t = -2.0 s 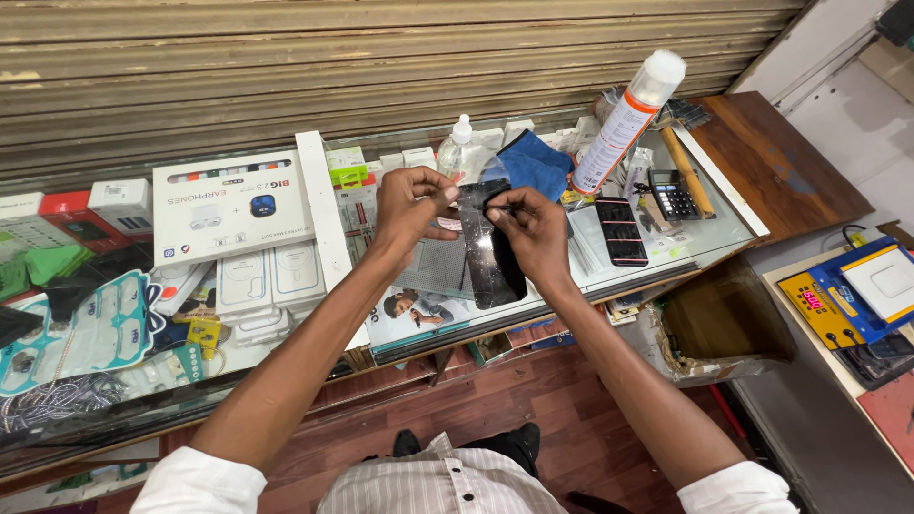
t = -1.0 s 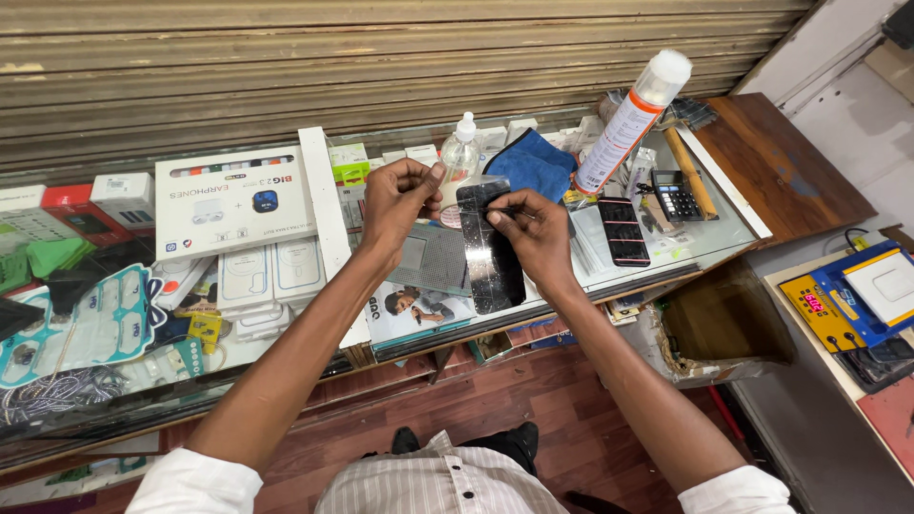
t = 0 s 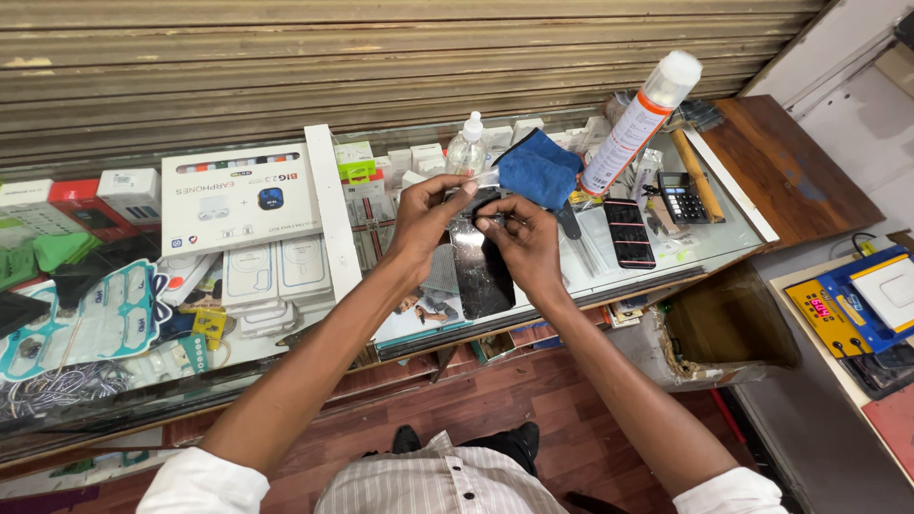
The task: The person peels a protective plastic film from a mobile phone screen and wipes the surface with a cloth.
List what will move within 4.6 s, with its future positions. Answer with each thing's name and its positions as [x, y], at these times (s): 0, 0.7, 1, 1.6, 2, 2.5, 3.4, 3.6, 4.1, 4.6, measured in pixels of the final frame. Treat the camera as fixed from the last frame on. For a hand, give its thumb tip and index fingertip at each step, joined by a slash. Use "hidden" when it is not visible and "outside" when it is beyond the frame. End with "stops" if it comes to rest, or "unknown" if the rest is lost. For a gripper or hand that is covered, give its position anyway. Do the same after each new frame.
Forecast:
black phone screen panel: [481, 258] [469, 265] [465, 259] [456, 266] [453, 267] [448, 261] [450, 272] stops
small strip of clear plastic film: [478, 194] hidden hidden hidden hidden hidden hidden hidden [509, 189] [501, 210]
left hand: [476, 189]/[477, 187] [474, 193]/[477, 191] [473, 194]/[470, 192] [473, 199]/[473, 203] [476, 201]/[472, 204] [468, 193]/[467, 194] [489, 232]/[475, 182] [490, 236]/[477, 184] [501, 255]/[490, 198] [486, 228]/[471, 213]
right hand: [479, 225]/[482, 214] [473, 232]/[475, 221] [480, 229]/[482, 215] [496, 211]/[496, 200] [493, 211]/[494, 202] [514, 223]/[510, 213] [498, 221]/[495, 220] [497, 222]/[496, 219] [522, 199]/[520, 210] [513, 211]/[509, 193]

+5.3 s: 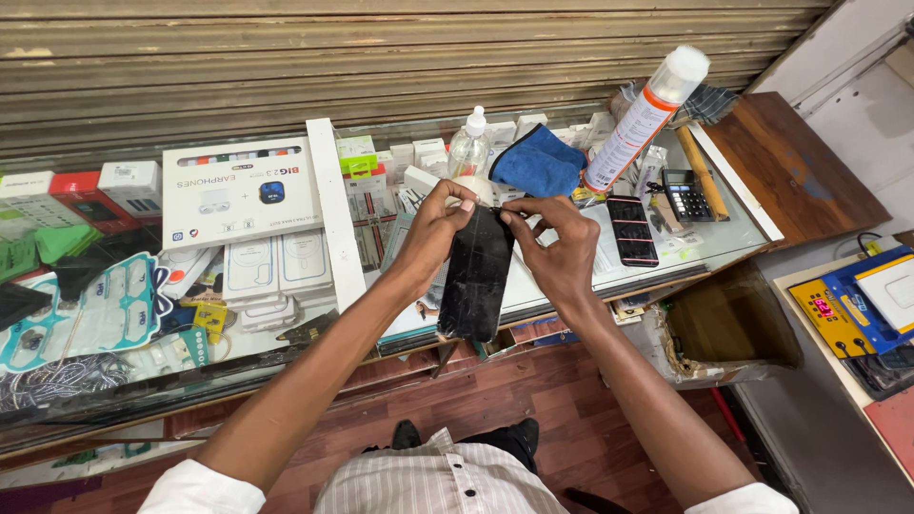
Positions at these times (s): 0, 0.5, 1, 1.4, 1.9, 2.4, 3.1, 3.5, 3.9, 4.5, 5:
black phone screen panel: [476, 273] [465, 273] [461, 276] [462, 279] [461, 280] [457, 270] [456, 286] [466, 285] [465, 283] [460, 276] [467, 275]
small strip of clear plastic film: [490, 206] [490, 209] [490, 211] [490, 212] [510, 213] [529, 214] [514, 219] [506, 222] [518, 217] [505, 199] [502, 208]
left hand: [472, 202]/[475, 202] [477, 203]/[469, 202] [481, 207]/[472, 205] [482, 207]/[473, 207] [479, 211]/[472, 208] [471, 202]/[462, 199] [499, 236]/[491, 206] [511, 242]/[497, 207] [506, 231]/[489, 200] [499, 228]/[483, 189] [502, 224]/[486, 194]
right hand: [503, 215]/[507, 202] [501, 216]/[506, 204] [499, 217]/[504, 203] [503, 220]/[504, 206] [500, 228]/[500, 213] [526, 221]/[528, 209] [503, 233]/[505, 230] [517, 219]/[513, 206] [525, 205]/[540, 225] [508, 230]/[511, 195] [552, 191]/[539, 189]

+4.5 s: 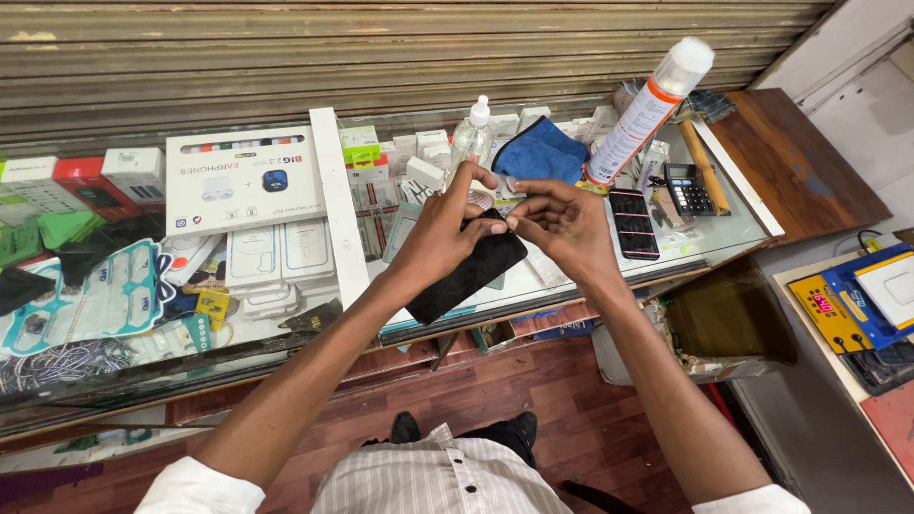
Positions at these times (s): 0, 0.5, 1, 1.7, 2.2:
black phone screen panel: [463, 268] [470, 268] [452, 281] [445, 292] [449, 330]
small strip of clear plastic film: [508, 191] [506, 200] [503, 209] [512, 234] [518, 252]
left hand: [503, 221]/[487, 181] [506, 216]/[490, 186] [495, 218]/[494, 205] [490, 228]/[494, 228] [490, 261]/[505, 258]
right hand: [512, 223]/[514, 188] [556, 183]/[543, 182] [513, 211]/[507, 212] [499, 224]/[496, 209] [536, 262]/[533, 244]

